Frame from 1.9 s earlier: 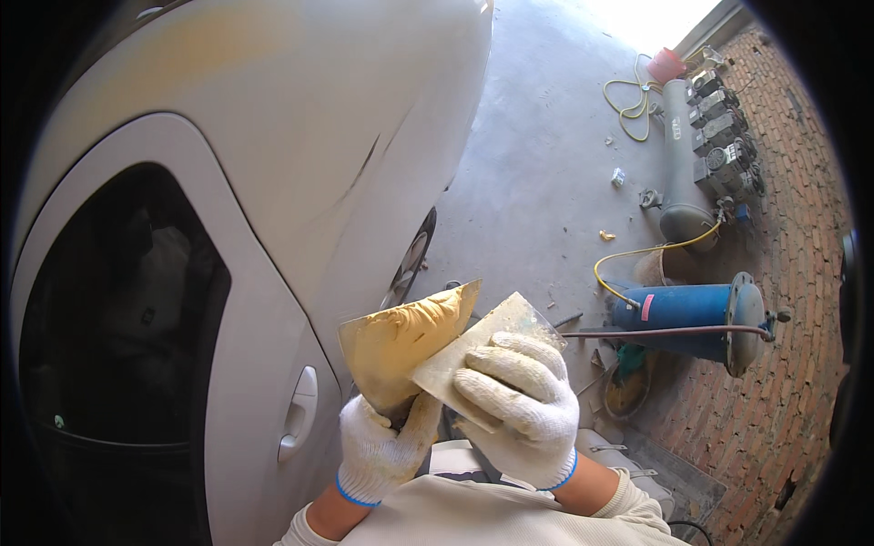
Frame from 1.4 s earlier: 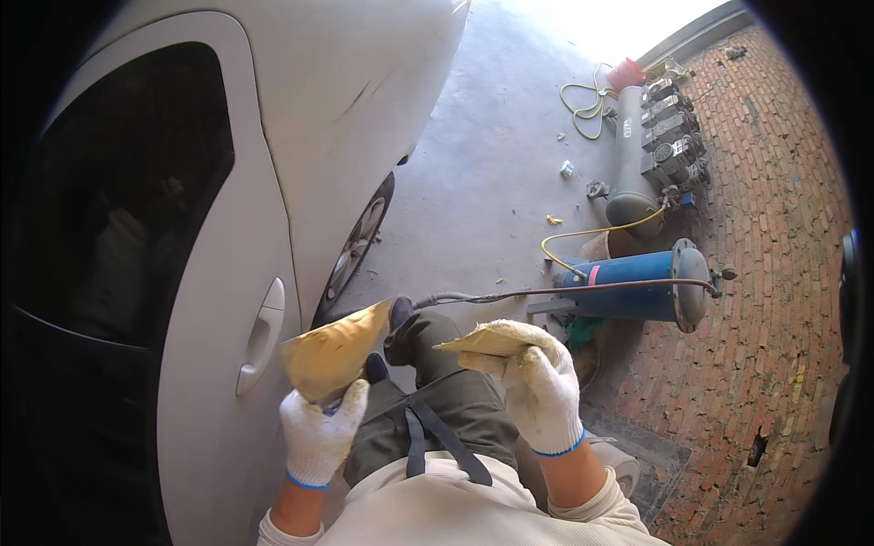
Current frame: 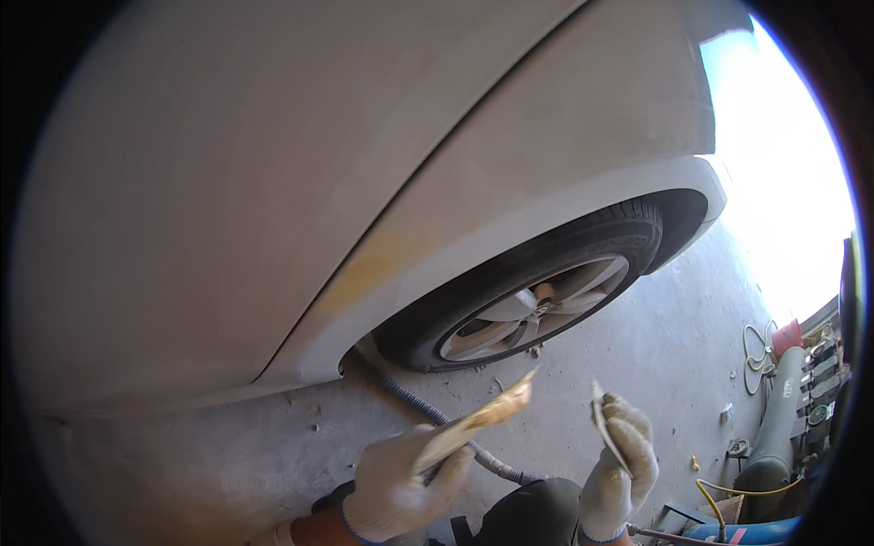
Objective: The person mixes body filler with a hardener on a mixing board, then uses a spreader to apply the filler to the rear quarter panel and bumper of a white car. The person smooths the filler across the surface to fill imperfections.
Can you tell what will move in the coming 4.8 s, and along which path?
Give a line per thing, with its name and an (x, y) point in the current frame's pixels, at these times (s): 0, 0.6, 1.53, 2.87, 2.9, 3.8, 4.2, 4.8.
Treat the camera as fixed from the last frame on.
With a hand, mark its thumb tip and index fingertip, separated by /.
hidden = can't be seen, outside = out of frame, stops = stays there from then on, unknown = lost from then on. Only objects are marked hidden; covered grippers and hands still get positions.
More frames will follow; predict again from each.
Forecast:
wide putty knife with yellow filler: (471, 426) hidden hidden hidden hidden (396, 453) (473, 492) (266, 461)
rectangular metal spreader: (606, 427) (505, 260) (504, 232) (476, 271) (478, 271) (476, 498) (529, 448) (513, 393)
left hand: (467, 464)/(472, 433) (258, 509)/(268, 509) (285, 498)/(294, 495) (266, 498)/(279, 493) (271, 496)/(284, 492) (392, 498)/(403, 477) (428, 528)/(412, 523) (283, 482)/(284, 461)
right hand: (592, 470)/(605, 422) (436, 333)/(377, 334) (432, 307)/(396, 295) (410, 342)/(354, 340) (413, 342)/(354, 342) (516, 542)/(456, 472) (543, 434)/(516, 441) (469, 413)/(432, 429)

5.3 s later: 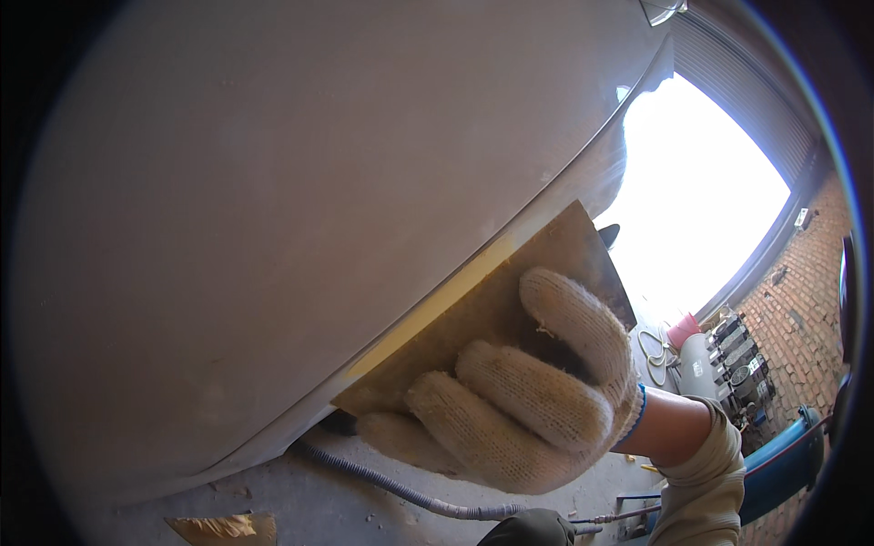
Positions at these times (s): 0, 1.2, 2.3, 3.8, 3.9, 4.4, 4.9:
wide putty knife with yellow filler: (225, 531) (236, 535) (248, 545) (321, 539) (354, 517) (448, 520) (299, 545)
rectangular metal spreader: (492, 334) (511, 335) (428, 385) (480, 465) (492, 510) (473, 453) (541, 422)
left hand: outside outside outside outside/(350, 544) outside/(369, 525) outside outside/(315, 531)
right hand: (410, 390)/(366, 418) (456, 383)/(434, 372) (437, 414)/(441, 364) (494, 472)/(482, 442) (503, 525)/(488, 486) (476, 439)/(450, 437) (525, 432)/(541, 433)

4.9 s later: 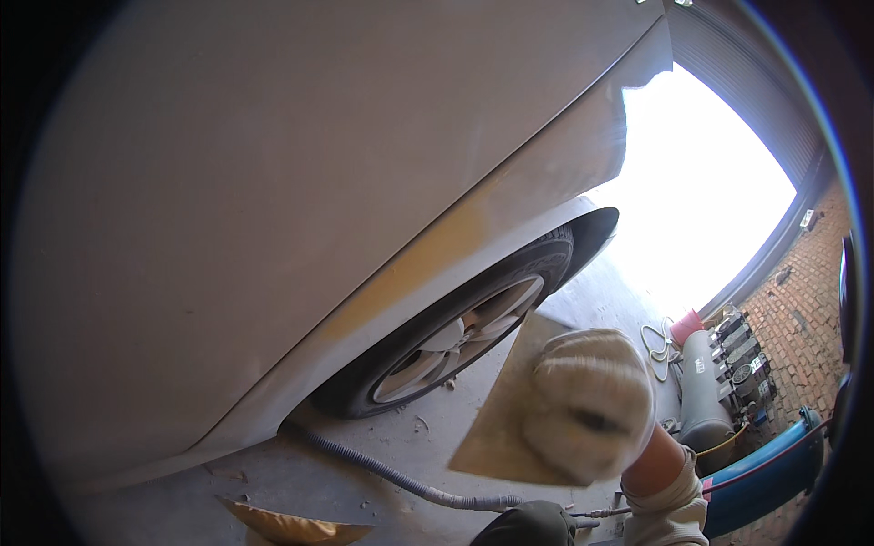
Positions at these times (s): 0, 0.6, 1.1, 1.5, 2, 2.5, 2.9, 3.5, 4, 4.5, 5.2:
wide putty knife with yellow filler: (289, 527) (263, 513) (266, 510) (270, 515) (270, 524) (279, 523) (279, 526) (283, 526) (275, 515) (283, 511) outside
rectangular metal spreader: (526, 403) (458, 292) (466, 295) (488, 332) (465, 367) (426, 376) (420, 364) (389, 375) (522, 290) (510, 272) (568, 384)
left hand: (317, 541)/(306, 514) (284, 534)/(287, 534) (287, 532)/(291, 545) (294, 540)/outside (292, 544)/outside (299, 543)/outside (299, 543)/outside outside (302, 540)/outside (313, 538)/(311, 529) outside
right hand: (510, 414)/(524, 413) (410, 325)/(354, 375) (410, 345)/(383, 363) (450, 372)/(395, 419) (472, 396)/(485, 348) (423, 406)/(422, 362) (414, 391)/(411, 354) (414, 392)/(404, 359) (519, 313)/(524, 272) (520, 296)/(527, 241) (579, 392)/(568, 377)

